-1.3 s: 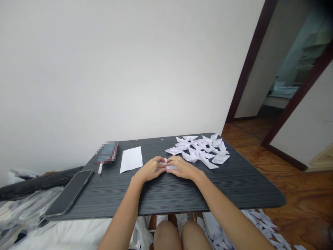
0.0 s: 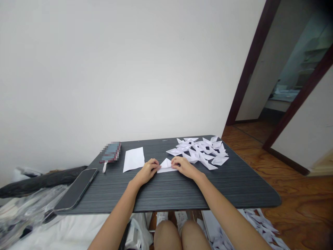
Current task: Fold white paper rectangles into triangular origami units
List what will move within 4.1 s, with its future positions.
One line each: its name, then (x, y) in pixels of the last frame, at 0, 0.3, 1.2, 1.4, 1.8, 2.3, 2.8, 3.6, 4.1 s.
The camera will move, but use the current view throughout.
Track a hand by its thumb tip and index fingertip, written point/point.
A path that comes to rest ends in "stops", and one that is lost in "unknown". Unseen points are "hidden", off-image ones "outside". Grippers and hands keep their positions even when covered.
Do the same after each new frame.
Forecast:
left hand: (160, 167)/(163, 168) (165, 167)/(165, 168) (158, 164)/(159, 164) (157, 165)/(163, 162) (162, 169)/(166, 169) (160, 167)/(161, 171) (161, 164)/(161, 162) (160, 164)/(162, 160) (160, 165)/(167, 166)
right hand: (172, 166)/(172, 169) (173, 166)/(173, 168) (172, 163)/(174, 162) (172, 163)/(173, 162) (172, 169)/(166, 168) (176, 168)/(174, 168) (168, 164)/(169, 161) (171, 162)/(168, 159) (172, 165)/(166, 165)

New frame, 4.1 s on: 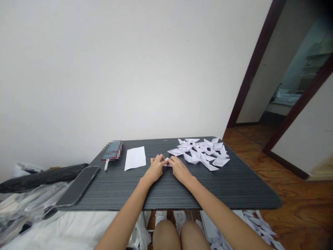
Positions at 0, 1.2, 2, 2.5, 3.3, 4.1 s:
white folded origami paper: (167, 162) (167, 155) (167, 154) (168, 157) (168, 151) (166, 163)
left hand: (162, 164)/(169, 166) (157, 161)/(156, 158) (160, 154)/(163, 153) (161, 155)/(163, 154) (160, 153)/(161, 153) (156, 169)/(160, 169)
right hand: (174, 164)/(167, 165) (172, 156)/(172, 156) (176, 153)/(177, 142) (177, 154)/(175, 153) (176, 151)/(177, 152) (175, 165)/(174, 169)

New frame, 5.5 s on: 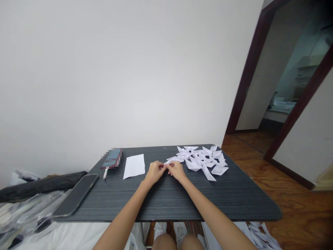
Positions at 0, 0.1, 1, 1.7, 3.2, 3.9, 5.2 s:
white folded origami paper: (166, 165) (166, 164) (166, 163) (164, 164) (165, 166) (168, 169) (168, 177)
left hand: (167, 166)/(166, 168) (167, 165)/(165, 166) (163, 162)/(165, 159) (164, 163)/(163, 156) (163, 162)/(165, 161) (167, 172)/(168, 165) (166, 179)/(169, 180)
right hand: (165, 164)/(167, 170) (165, 163)/(165, 168) (168, 160)/(165, 158) (168, 164)/(164, 157) (170, 162)/(168, 164) (173, 166)/(173, 171) (173, 180)/(169, 181)

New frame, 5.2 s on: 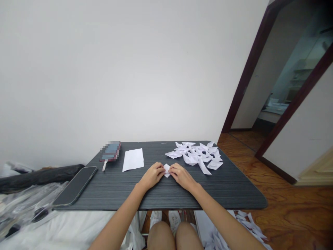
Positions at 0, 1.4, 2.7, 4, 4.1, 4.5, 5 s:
left hand: (165, 172)/(167, 173) (160, 166)/(161, 167) (166, 171)/(169, 171) (163, 165)/(164, 165) (163, 166)/(165, 164) (165, 171)/(170, 171) (170, 170)/(169, 171)
right hand: (171, 172)/(167, 174) (173, 168)/(171, 167) (172, 171)/(167, 171) (172, 168)/(168, 166) stops

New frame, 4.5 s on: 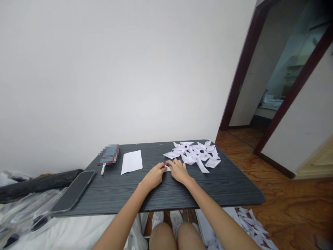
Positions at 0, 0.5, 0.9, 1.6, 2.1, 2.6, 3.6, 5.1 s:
white folded origami paper: (168, 168) (169, 168) (167, 161) (167, 153) (166, 153) (166, 153) (167, 159) (167, 151)
left hand: (164, 172)/(168, 171) (169, 170)/(168, 172) (166, 163)/(165, 167) (165, 154)/(166, 155) (164, 151)/(165, 148) (167, 155)/(164, 145) (168, 156)/(168, 155) (165, 156)/(167, 153)
right hand: (171, 167)/(167, 165) (172, 167)/(168, 164) (169, 163)/(172, 163) (167, 153)/(166, 156) (170, 151)/(166, 149) (168, 152)/(167, 148) (167, 155)/(167, 155) (170, 156)/(166, 151)

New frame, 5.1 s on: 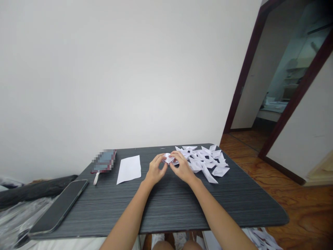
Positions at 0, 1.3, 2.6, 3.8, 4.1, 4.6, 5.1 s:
white folded origami paper: (169, 158) (169, 157) (169, 160) (169, 164) (169, 165) (170, 162) (170, 168)
right hand: (172, 163)/(168, 158) (173, 161)/(169, 159) (174, 157)/(174, 160) (170, 163)/(169, 164) (172, 161)/(169, 164) (175, 159)/(171, 161) (176, 167)/(173, 163)

